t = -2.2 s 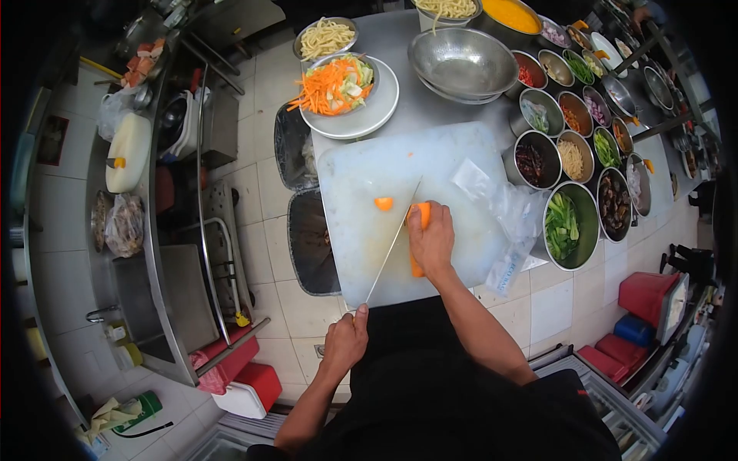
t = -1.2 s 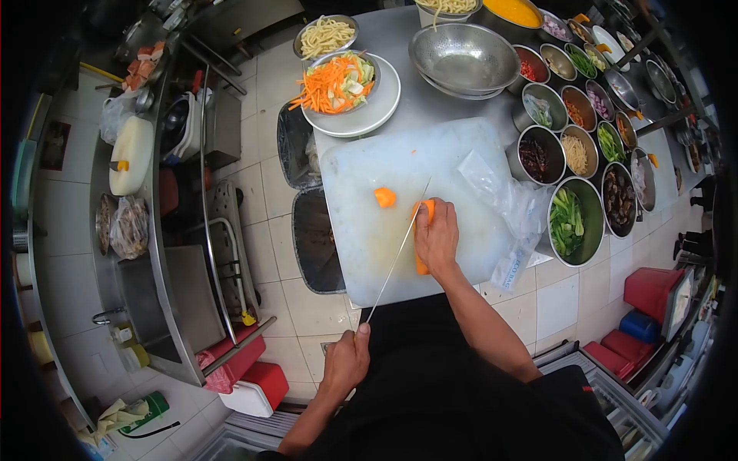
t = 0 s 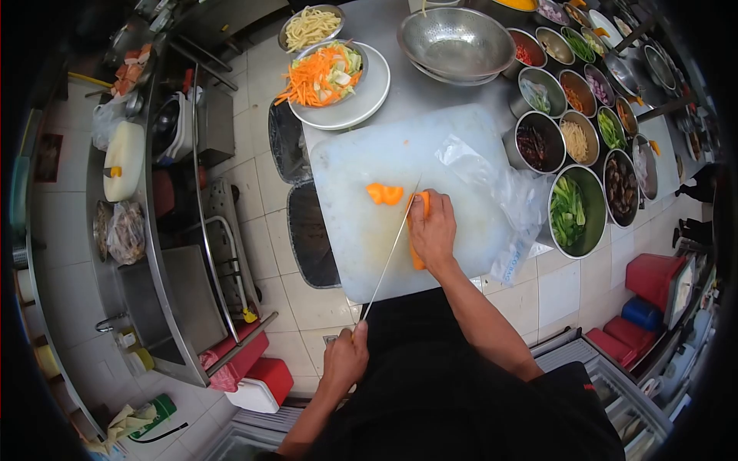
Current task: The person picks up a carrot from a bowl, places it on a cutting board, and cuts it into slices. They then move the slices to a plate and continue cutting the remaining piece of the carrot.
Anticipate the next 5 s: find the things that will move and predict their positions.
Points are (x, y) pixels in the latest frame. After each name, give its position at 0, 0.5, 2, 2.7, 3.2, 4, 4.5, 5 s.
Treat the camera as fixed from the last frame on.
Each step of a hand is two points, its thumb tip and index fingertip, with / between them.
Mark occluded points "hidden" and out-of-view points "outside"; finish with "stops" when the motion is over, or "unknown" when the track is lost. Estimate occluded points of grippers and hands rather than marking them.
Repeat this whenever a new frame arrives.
long kitchen knife: (382, 277) (382, 280) (380, 286) (389, 268) (389, 254) (392, 247) (377, 296) (393, 251)
left hand: (362, 321)/(355, 339) (359, 328)/(353, 350) (358, 334)/(352, 355) (366, 315)/(360, 334) (368, 295)/(364, 316) (370, 292)/(363, 312) (353, 339)/(348, 360) (373, 290)/(365, 312)

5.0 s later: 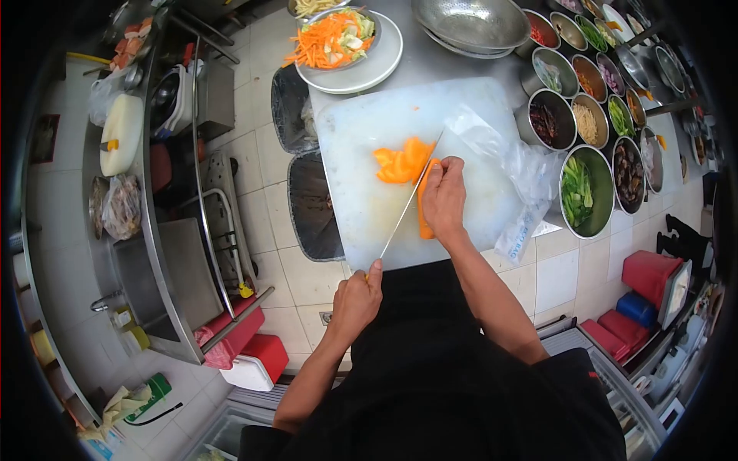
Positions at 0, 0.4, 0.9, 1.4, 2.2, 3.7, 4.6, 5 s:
long kitchen knife: (400, 220) (399, 228) (383, 261) (398, 227) (400, 220) (404, 216) (405, 216) (387, 262)
left hand: (378, 260)/(368, 284) (373, 275)/(365, 299) (359, 305)/(350, 326) (373, 272)/(363, 296) (375, 263)/(365, 288) (381, 255)/(369, 278) (379, 260)/(367, 284) (363, 306)/(351, 328)

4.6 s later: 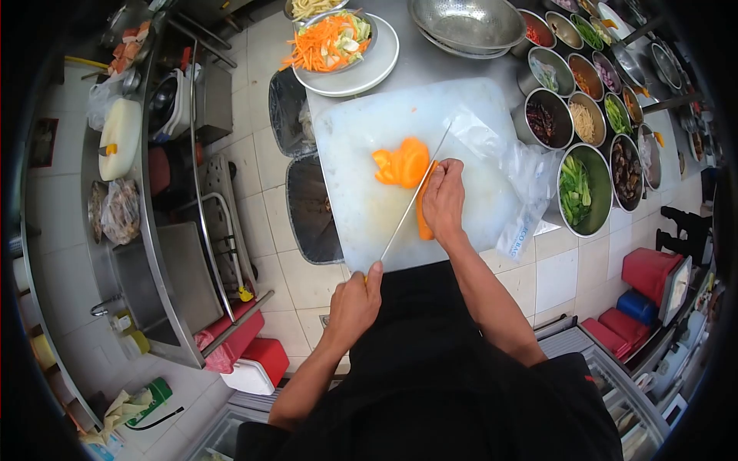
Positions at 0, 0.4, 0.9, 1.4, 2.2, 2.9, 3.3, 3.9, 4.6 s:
long kitchen knife: (404, 218) (386, 263) (403, 225) (395, 244) (391, 251) (391, 208) (331, 217) (324, 238) (314, 231)
peeled carrot: (427, 203) (425, 204) (426, 204) (425, 204) (426, 205) (431, 196) (475, 195) stops
pile of carrot slices: (401, 164) (401, 164) (401, 164) (401, 164) (401, 164) (401, 164) (398, 165) (388, 170) (399, 180)
left hand: (378, 261)/(366, 286) (363, 308)/(351, 330) (377, 271)/(367, 295) (371, 290)/(358, 312) (367, 297)/(353, 317) (361, 256)/(358, 278) (310, 273)/(323, 294) (321, 299)/(340, 322) (297, 286)/(311, 309)
right hand: (440, 164)/(440, 165) (440, 164)/(441, 166) (441, 165)/(443, 166) (440, 165)/(442, 167) (440, 166)/(442, 168) (422, 207)/(449, 172) (391, 185)/(418, 139) (369, 180)/(394, 147) (388, 128)/(387, 123)

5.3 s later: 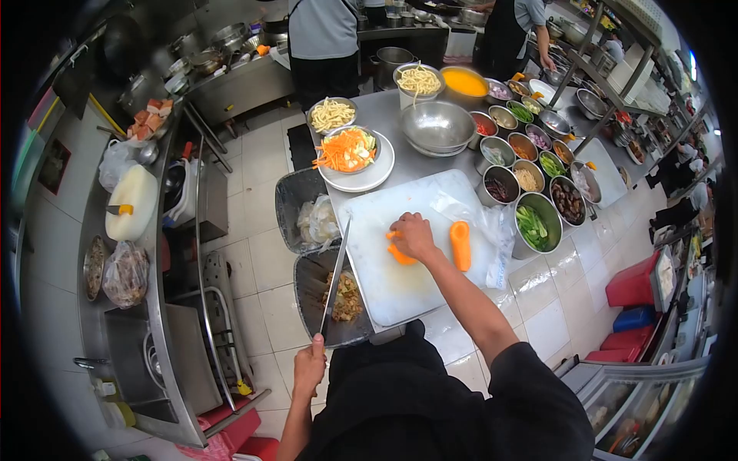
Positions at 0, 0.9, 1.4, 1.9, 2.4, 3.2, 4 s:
long kitchen knife: (333, 288) (318, 299) (311, 295) (329, 293) (332, 302) (338, 285) (346, 284)
left hand: (317, 332)/(323, 360) (317, 340)/(331, 367) (309, 339)/(324, 364) (322, 338)/(334, 364) (328, 341)/(339, 368) (328, 328)/(338, 355) (335, 325)/(343, 353)
right hand: (398, 233)/(393, 225) (372, 238)/(366, 233) (350, 265)/(342, 252) (392, 258)/(393, 232) (393, 251)/(397, 237) (390, 232)/(396, 201) (381, 252)/(388, 220)

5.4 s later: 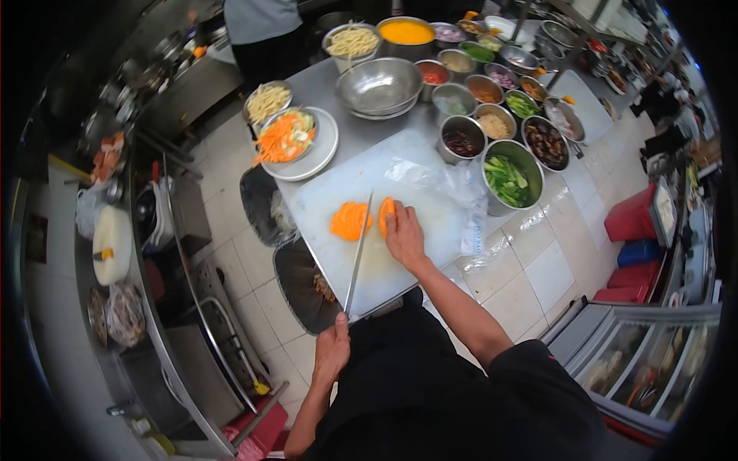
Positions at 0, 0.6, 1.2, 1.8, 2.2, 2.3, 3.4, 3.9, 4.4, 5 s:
long kitchen knife: (355, 271) (364, 273) (368, 274) (366, 277) (370, 266) (370, 253) (370, 258) (368, 270) (369, 264) (364, 286)
left hand: (338, 311)/(346, 338) (348, 313)/(352, 339) (354, 314)/(354, 341) (351, 318)/(349, 343) (357, 303)/(353, 328) (358, 289)/(354, 315) (356, 294)/(353, 319) (353, 310)/(350, 335) (354, 299)/(351, 325) (349, 322)/(346, 346)

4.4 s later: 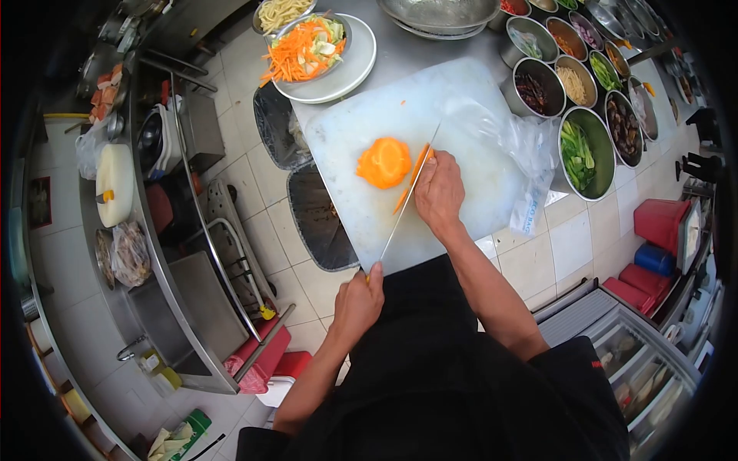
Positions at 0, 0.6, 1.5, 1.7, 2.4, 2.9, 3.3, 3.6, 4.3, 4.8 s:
long kitchen knife: (399, 219) (389, 248) (386, 254) (395, 231) (394, 241) (399, 229) (384, 262) (389, 252) (403, 225) (408, 206)
left hand: (375, 263)/(368, 288) (367, 294)/(359, 315) (366, 300)/(356, 321) (375, 279)/(364, 299) (372, 289)/(362, 309) (374, 278)/(363, 300) (362, 308)/(352, 329) (366, 299)/(356, 319) (377, 273)/(368, 295) (386, 251)/(373, 273)

